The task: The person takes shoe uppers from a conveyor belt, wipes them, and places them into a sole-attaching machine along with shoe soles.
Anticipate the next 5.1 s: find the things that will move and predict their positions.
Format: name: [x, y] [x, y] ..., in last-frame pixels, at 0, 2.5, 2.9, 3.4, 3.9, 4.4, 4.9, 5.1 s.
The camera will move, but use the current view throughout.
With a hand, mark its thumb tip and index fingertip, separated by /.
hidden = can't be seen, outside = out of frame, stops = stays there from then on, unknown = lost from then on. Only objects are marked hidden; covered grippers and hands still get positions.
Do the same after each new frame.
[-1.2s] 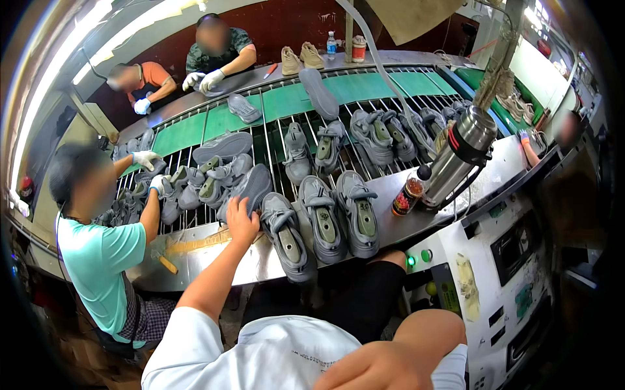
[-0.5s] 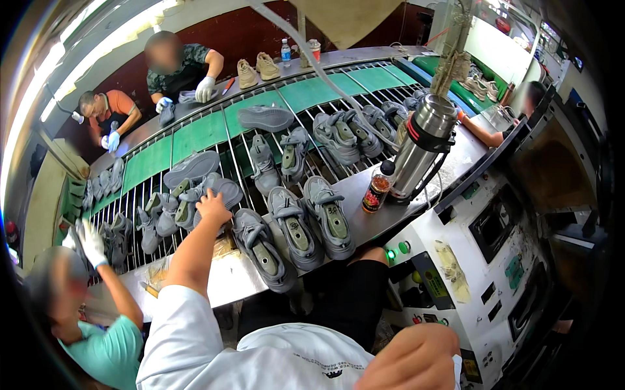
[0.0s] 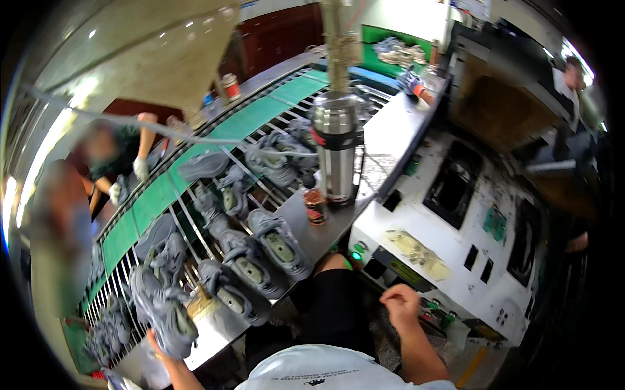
grey sneaker: [162, 310] [539, 250] [539, 250] hidden hidden hidden hidden hidden
bunch of three grey sneakers: [252, 263] [252, 263] [252, 263] [252, 263] [252, 263] [251, 262] [244, 210] [238, 200]
left hand: [151, 329]/[158, 317] [423, 326]/[421, 326] [260, 289]/[264, 289] [227, 301]/[228, 299] [241, 309]/[222, 300] [265, 304]/[224, 293] [244, 238]/[213, 231] [240, 231]/[212, 222]
right hand: [387, 297]/[384, 297] [478, 343]/[476, 342] [444, 207]/[453, 197] [476, 177]/[478, 173] [472, 186]/[478, 179] [283, 293]/[306, 255] [259, 224]/[284, 192] [253, 217]/[260, 182]

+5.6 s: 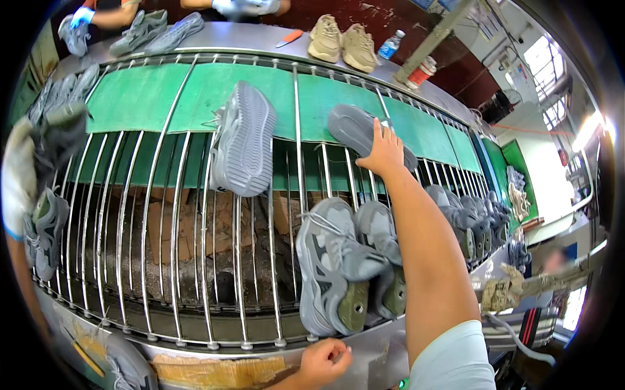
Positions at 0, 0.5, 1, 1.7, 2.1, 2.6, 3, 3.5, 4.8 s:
grey sneaker: [367, 136] [393, 129] outside outside [501, 381] outside outside outside hidden
left hand: [349, 348]/[341, 352] [371, 345]/[363, 341] outside outside [322, 385]/[321, 385] outside/[360, 374] outside/[399, 383] [369, 387]/[370, 384] outside
right hand: [365, 160]/[382, 120] [397, 166]/[424, 131] outside unknown

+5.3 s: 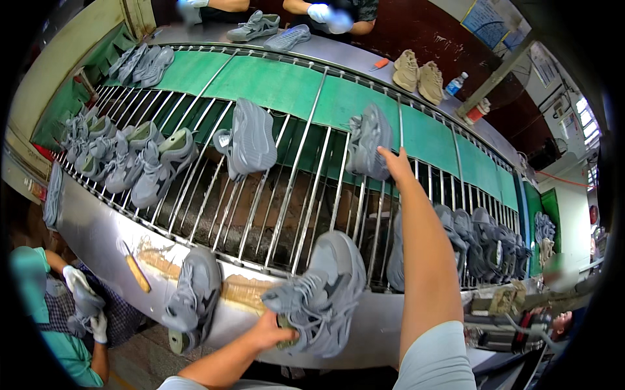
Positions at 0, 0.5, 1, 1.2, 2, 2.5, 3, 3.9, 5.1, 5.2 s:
grey sneaker: [317, 295] [290, 306] [367, 244] [374, 245] [404, 260] stops
grey sneaker: [371, 142] [384, 171] outside outside hidden hidden hidden hidden hidden hidden
grey sneaker: [249, 137] [249, 137] [249, 137] [249, 137] [249, 137] [249, 137] [249, 137] [249, 137] [272, 223] [288, 278]
left hand: [296, 335]/[295, 303] [262, 344]/[260, 311] [351, 214]/[342, 187] [361, 203]/[356, 189] [313, 313]/[312, 314] [376, 388]/[374, 385] outside [342, 309]/[338, 305] [294, 232]/[293, 206] [296, 297]/[298, 267]
right hand: [380, 148]/[402, 149] [402, 181]/[413, 166] outside unknown

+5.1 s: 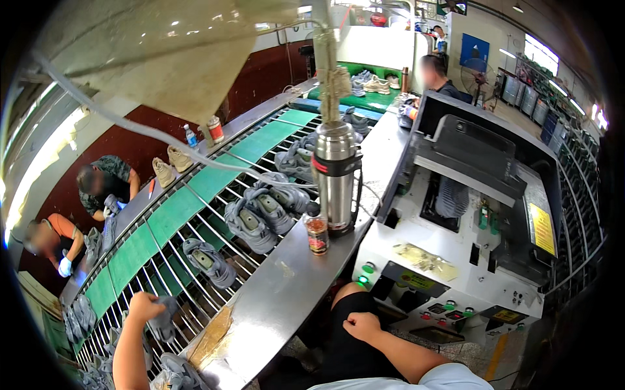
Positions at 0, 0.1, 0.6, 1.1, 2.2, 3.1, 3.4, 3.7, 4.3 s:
grey sneaker: [451, 197] [451, 197] [445, 191] [467, 182] [237, 327] [187, 298] [186, 290] [193, 285] [193, 285]
grey sneaker: [162, 317] [185, 329] [226, 335] [235, 326] [178, 314] [386, 293] [467, 185] [455, 184] [455, 187]
left hand: [162, 308]/[154, 301] [183, 329]/[173, 318] [238, 350]/[229, 345] [238, 338]/[212, 328] [150, 310]/[160, 306] [183, 299]/[179, 290] [189, 309]/[180, 299] [244, 351]/[241, 345] [341, 291]/[341, 284]
right hand: [345, 323]/[352, 324] [352, 319]/[359, 321] [443, 181]/[462, 170] [455, 201]/[486, 191] [243, 326]/[243, 299] [413, 297]/[404, 270] [475, 180]/[487, 168] [456, 171]/[473, 162] [471, 254]/[478, 244]

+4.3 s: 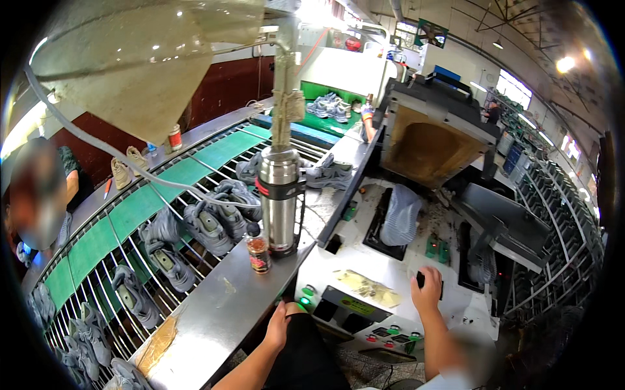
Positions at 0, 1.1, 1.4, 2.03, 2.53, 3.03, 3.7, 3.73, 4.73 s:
grey sneaker: [479, 263] hidden hidden [107, 333] [118, 312] [139, 296] stops
grey sneaker: [164, 229] [164, 229] [164, 229] [164, 229] [164, 229] [184, 218] [184, 213] [185, 213] [261, 342]
left hand: [281, 309]/[282, 302] [270, 345]/[275, 337] [311, 367]/[321, 345] [118, 342]/[113, 334] [118, 307]/[108, 304] [186, 231]/[188, 239] [173, 215]/[178, 216] [174, 214]/[179, 216] [234, 369]/[238, 349]
right hand: [415, 280]/[422, 271] [477, 275]/[494, 273] [391, 311]/[391, 289] [293, 341]/[288, 327] [274, 316]/[279, 306] [274, 312]/[281, 307] [280, 308]/[284, 305] [281, 308]/[285, 305] [292, 350]/[291, 315]

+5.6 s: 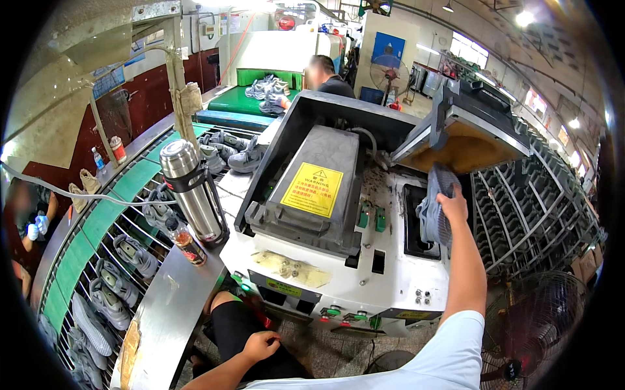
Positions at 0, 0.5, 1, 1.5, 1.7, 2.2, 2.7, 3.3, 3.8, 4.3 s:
grey sneaker: hidden hidden hidden [281, 215] [281, 215] [312, 196] [233, 246] outside [117, 382] [115, 373]
grey sneaker: [438, 205] [431, 217] [428, 225] [428, 225] hidden hidden hidden hidden hidden hidden
grey sneaker: [93, 325] [93, 325] [93, 325] [93, 325] [93, 325] [93, 325] [93, 325] [93, 325] [101, 313] [139, 316]
left hand: [278, 341]/[279, 338] [294, 344]/[293, 341] [361, 330]/[363, 326] [253, 385]/[272, 383] outside outside [200, 364]/[194, 348] outside outside [150, 389]/outside
right hand: [441, 201]/[457, 185] [428, 219]/[442, 211] [444, 322]/[441, 328] [300, 305]/[306, 306] [301, 222]/[309, 205] [323, 177]/[347, 167] [293, 246]/[314, 226] [105, 325]/[104, 299] [100, 321]/[101, 294] [168, 326]/[157, 288]

